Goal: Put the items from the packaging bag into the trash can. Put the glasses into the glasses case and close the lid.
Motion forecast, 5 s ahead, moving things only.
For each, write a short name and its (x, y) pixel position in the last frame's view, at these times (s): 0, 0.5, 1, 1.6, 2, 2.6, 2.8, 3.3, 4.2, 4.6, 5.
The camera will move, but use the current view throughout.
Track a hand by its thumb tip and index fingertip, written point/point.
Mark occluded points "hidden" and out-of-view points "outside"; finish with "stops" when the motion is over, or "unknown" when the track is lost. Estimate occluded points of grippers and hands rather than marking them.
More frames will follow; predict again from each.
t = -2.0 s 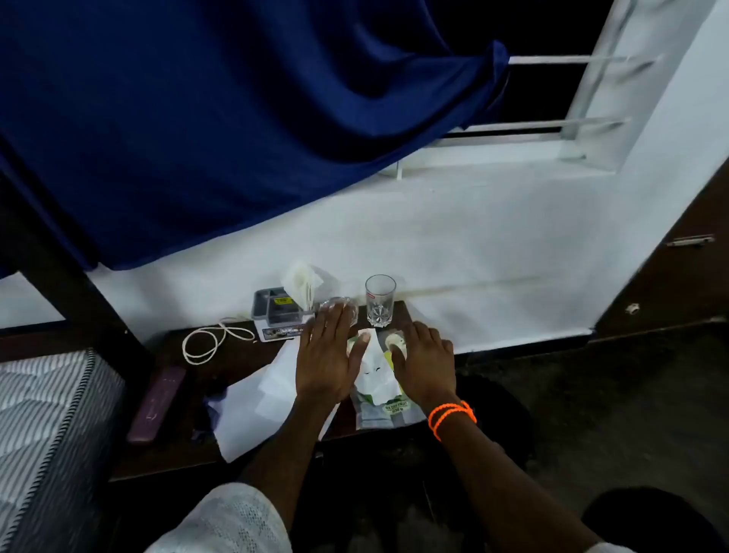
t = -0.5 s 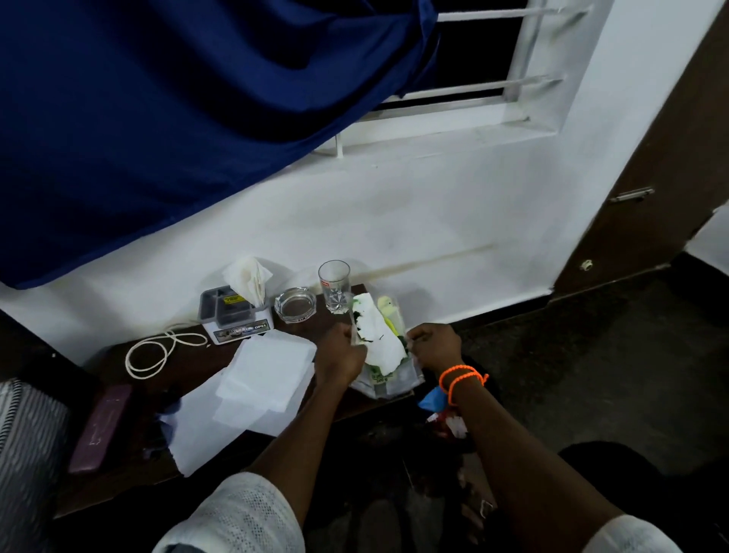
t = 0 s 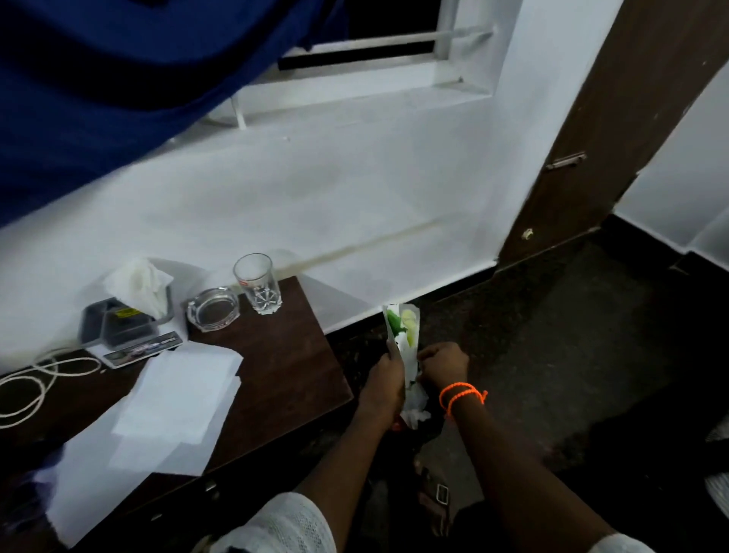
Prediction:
plastic packaging bag with paper scraps: (406, 353) (401, 382) (390, 410) (390, 410) hidden hidden hidden hidden hidden hidden hidden
left hand: (395, 372)/(388, 335) (378, 394)/(376, 384) (392, 372)/(393, 363) (275, 360)/(274, 348) (107, 429)/(109, 397) outside outside outside outside outside outside
right hand: (427, 366)/(417, 359) (422, 396)/(420, 395) (416, 359)/(413, 357) (303, 344)/(307, 337) (140, 399)/(146, 391) outside outside outside outside outside outside

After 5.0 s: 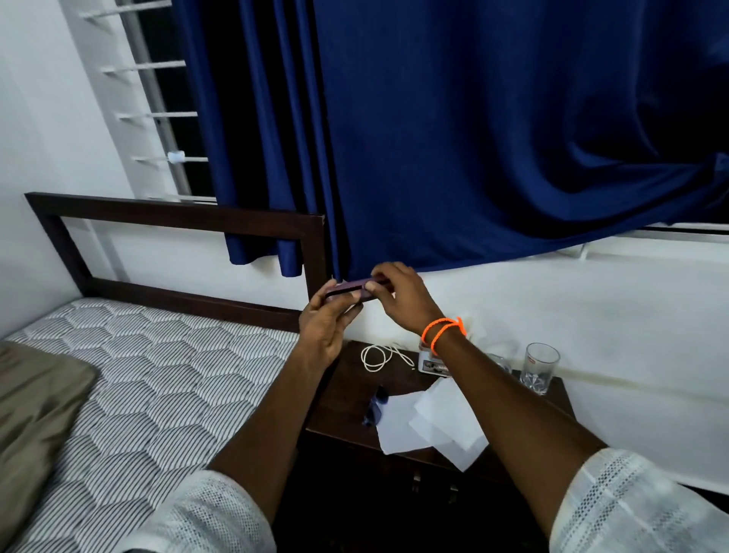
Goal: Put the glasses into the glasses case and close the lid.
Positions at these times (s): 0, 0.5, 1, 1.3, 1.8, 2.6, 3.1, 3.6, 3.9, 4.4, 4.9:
maroon glasses case: (354, 288) (356, 292) (363, 296) (355, 302) (351, 333) (348, 346) (350, 341) (368, 319) (377, 314) stops
dark blue sunglasses: (375, 407) (375, 407) (375, 407) (375, 407) (375, 407) (365, 413) (376, 396) (405, 324) (395, 317) (378, 327) (375, 330)
left hand: (360, 299)/(342, 284) (357, 303)/(326, 289) (349, 314)/(348, 299) (350, 330)/(344, 311) (344, 359)/(333, 339) (341, 371)/(330, 349) (345, 368)/(336, 344) (369, 347)/(353, 323) (384, 346)/(362, 318) (379, 350)/(361, 319) (376, 349)/(360, 320)
right hand: (373, 282)/(374, 274) (369, 279)/(380, 282) (372, 275)/(380, 282) (379, 284)/(385, 300) (396, 390)/(383, 385) (377, 398)/(362, 400) (386, 388)/(374, 383) (420, 325)/(410, 319) (408, 316)/(397, 309) (397, 329)/(394, 314) (395, 333)/(395, 320)

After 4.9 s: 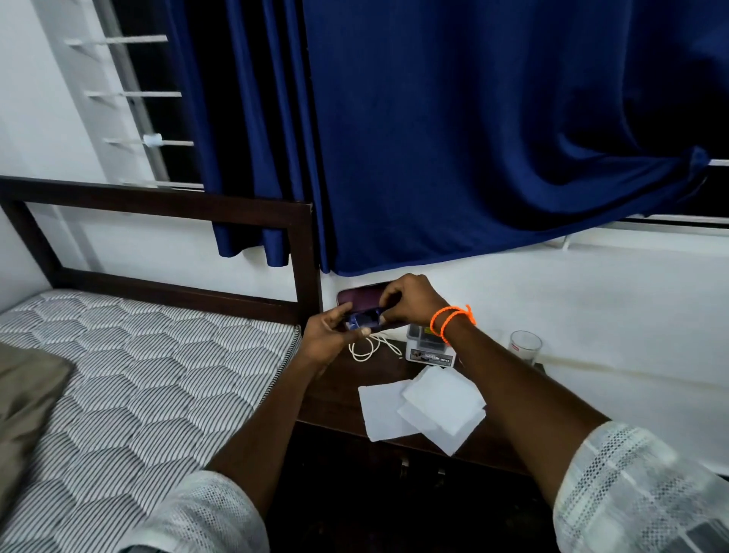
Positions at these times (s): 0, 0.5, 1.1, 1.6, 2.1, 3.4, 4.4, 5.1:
maroon glasses case: (363, 303) (377, 304) (375, 302) (372, 303) (367, 312) (336, 366) (335, 374) (336, 375)
left hand: (367, 338)/(350, 309) (369, 331)/(357, 311) (362, 326)/(346, 296) (353, 317)/(347, 302) (354, 321)/(347, 312) (340, 397)/(327, 381) (344, 366)/(327, 363) (349, 352)/(337, 350)
right hand: (386, 322)/(385, 310) (408, 293)/(401, 302) (408, 312)/(403, 298) (403, 294)/(398, 295) (386, 305)/(388, 302) (350, 364)/(357, 359) (382, 344)/(386, 339) (379, 334)/(383, 336)

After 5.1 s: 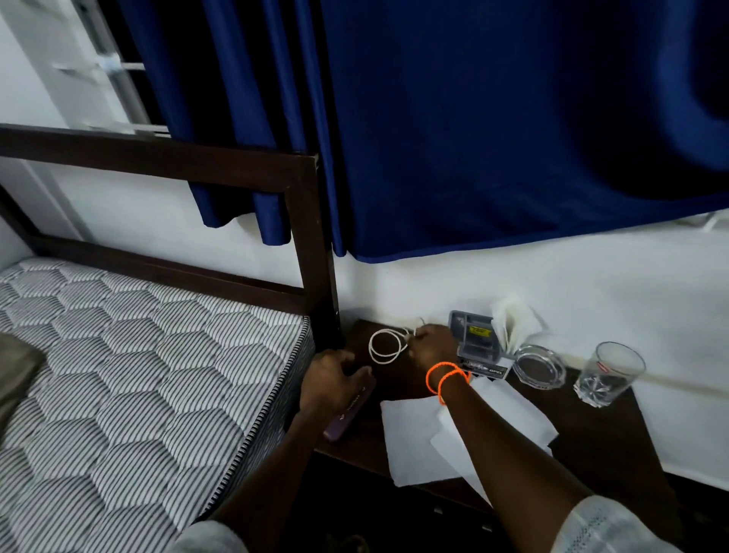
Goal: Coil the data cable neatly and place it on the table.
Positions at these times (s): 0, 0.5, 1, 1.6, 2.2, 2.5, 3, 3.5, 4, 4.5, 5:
maroon glasses case: (350, 408) (362, 453) stops
white data cable: (391, 343) (410, 321) (459, 213) (483, 152) (516, 65) (504, 23) outside outside outside outside outside
left hand: (370, 365)/(354, 357) (426, 307)/(405, 287) (446, 254)/(435, 241) (469, 160)/(475, 171) (508, 59)/(517, 69) (480, 63)/(488, 56) outside outside outside outside outside
right hand: (410, 336)/(415, 338) (419, 262)/(427, 257) (501, 159)/(504, 143) (566, 183)/(577, 186) (545, 66)/(553, 66) outside (619, 13)/(624, 20) outside outside outside (601, 4)/outside

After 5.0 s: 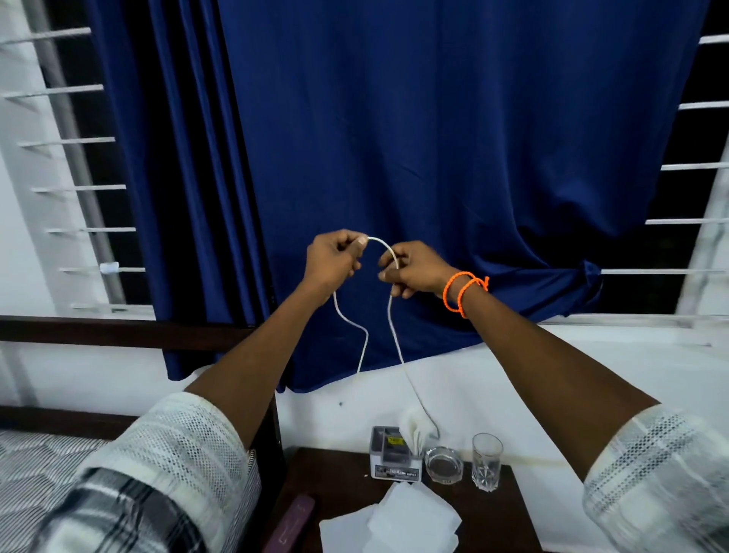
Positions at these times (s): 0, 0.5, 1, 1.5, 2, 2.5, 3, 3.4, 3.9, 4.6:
white data cable: (377, 241) (369, 228) (379, 241) (376, 230) (382, 253) (383, 227) (390, 267) (369, 280) (364, 284) (371, 250)
left hand: (361, 239)/(365, 242) (360, 241)/(363, 242) (354, 245)/(363, 250) (365, 246)/(366, 252) (363, 257)/(366, 263) (349, 275)/(349, 271) (356, 242)/(365, 255) (350, 231)/(370, 254) (367, 211)/(379, 203) (353, 269)/(364, 255)
right hand: (381, 276)/(383, 270) (376, 226)/(380, 244) (401, 270)/(408, 273) (387, 235)/(386, 244) (388, 269)/(387, 261) (398, 231)/(393, 239) (392, 275)/(386, 271) (374, 241)/(370, 250) (357, 240)/(351, 248) (380, 251)/(370, 249)

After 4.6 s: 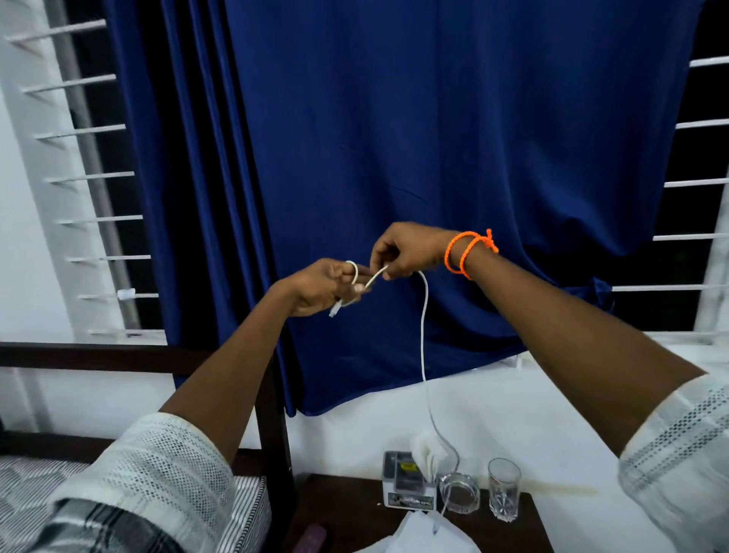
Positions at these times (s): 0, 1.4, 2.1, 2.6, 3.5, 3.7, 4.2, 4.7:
white data cable: (378, 274) (369, 282) (374, 292) (357, 265) (367, 296) (363, 290) (351, 260) (342, 286)
left hand: (361, 292)/(371, 278) (353, 274)/(354, 268) (381, 272)/(403, 287) (356, 237)/(374, 238) (366, 246)/(387, 300) (368, 254)/(392, 292) (342, 226)/(370, 237) (348, 263)/(357, 282)
right hand: (387, 274)/(377, 273) (389, 285)/(376, 280) (381, 254)/(377, 252) (357, 283)/(352, 287) (381, 271)/(376, 266) (375, 265)/(371, 263) (357, 282)/(356, 292) (366, 282)/(369, 283)

